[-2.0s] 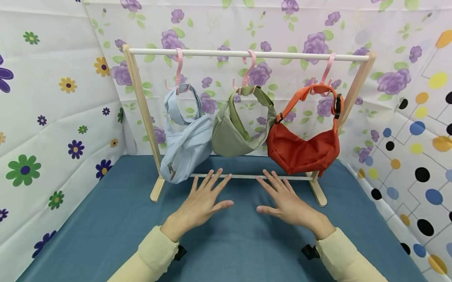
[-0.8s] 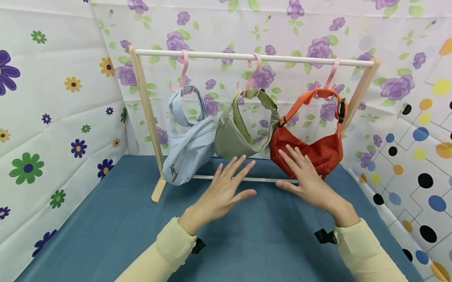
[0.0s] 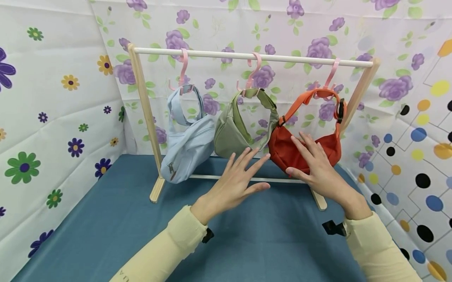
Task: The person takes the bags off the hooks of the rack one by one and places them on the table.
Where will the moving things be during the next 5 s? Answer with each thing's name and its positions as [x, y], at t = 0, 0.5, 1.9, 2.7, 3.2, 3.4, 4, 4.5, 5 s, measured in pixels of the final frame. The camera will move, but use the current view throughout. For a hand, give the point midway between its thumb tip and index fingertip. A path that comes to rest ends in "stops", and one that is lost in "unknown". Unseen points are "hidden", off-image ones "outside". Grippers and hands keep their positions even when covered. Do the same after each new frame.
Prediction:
left hand: [265, 170] [276, 158] [286, 128] [301, 119] [304, 113] [305, 112] [305, 104] [305, 100] [305, 97]
right hand: [285, 154] [295, 143] [320, 93] [323, 76] [323, 70] [322, 68] stops

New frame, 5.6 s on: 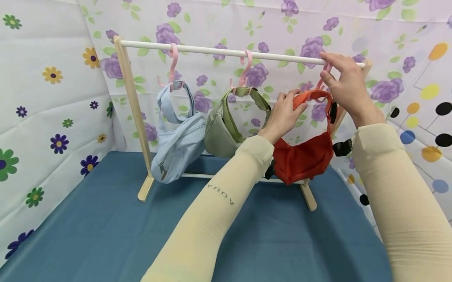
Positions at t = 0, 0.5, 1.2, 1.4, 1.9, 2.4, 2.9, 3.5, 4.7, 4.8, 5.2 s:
orange-red waist bag: [302, 159] [302, 159] [302, 159] [302, 162] [295, 170] [286, 172] [287, 173] [289, 175] [292, 185] [293, 185] [300, 185]
left hand: [299, 97] [304, 94] [316, 89] [316, 90] [310, 96] [304, 100] [303, 102] [304, 104] [296, 115] [292, 117] [281, 133]
right hand: [315, 65] [315, 65] [315, 66] [315, 66] [316, 65] [315, 66] [323, 67] [317, 130] [310, 162] [314, 162] [329, 157]

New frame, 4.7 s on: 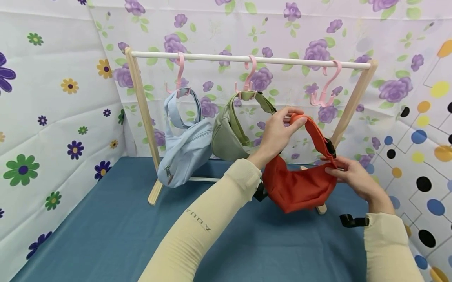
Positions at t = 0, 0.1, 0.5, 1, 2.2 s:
orange-red waist bag: [299, 187] [300, 187] [307, 186] [316, 186] [331, 185]
left hand: [301, 117] [297, 119] [286, 134] [284, 150] [288, 177]
right hand: [317, 163] [321, 163] [337, 158] [347, 151] [343, 140]

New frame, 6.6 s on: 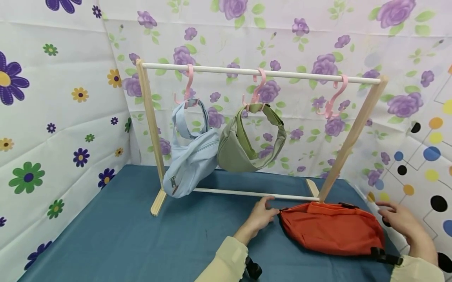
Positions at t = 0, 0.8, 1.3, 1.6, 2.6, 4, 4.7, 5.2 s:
left hand: [274, 202] [267, 191] [270, 188] [269, 184] [250, 167] [231, 123] [237, 114] [239, 111]

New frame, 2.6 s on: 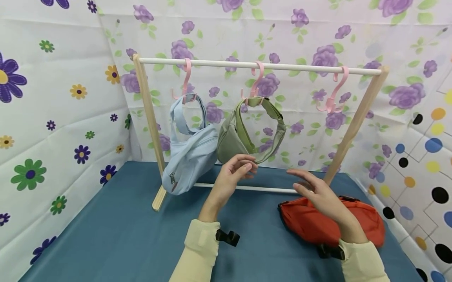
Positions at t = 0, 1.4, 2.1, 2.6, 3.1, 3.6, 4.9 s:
left hand: [250, 161] [230, 118] [235, 109] [237, 106] stops
right hand: [286, 177] [280, 133] [279, 110] [271, 93] [265, 74] [253, 72] [250, 73]

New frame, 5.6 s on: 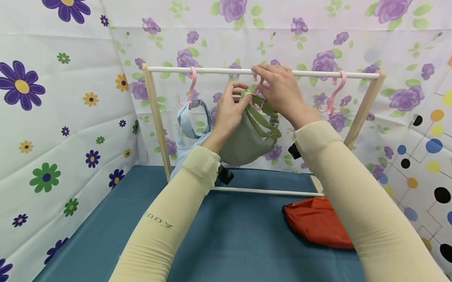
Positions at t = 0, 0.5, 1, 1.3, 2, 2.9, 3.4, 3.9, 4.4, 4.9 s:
olive green shoulder bag: [248, 143] [252, 148] [248, 155] [247, 161] [245, 173] [259, 201] [261, 213] [258, 221] [253, 225] [249, 228]
left hand: [246, 92] [248, 93] [239, 101] [233, 105] [230, 117] [225, 144] [227, 175] [224, 186] [218, 190] [218, 193]
right hand: [251, 79] [251, 79] [260, 78] [271, 85] [283, 138] [291, 157] [292, 167] [287, 176] [280, 184] [274, 190]

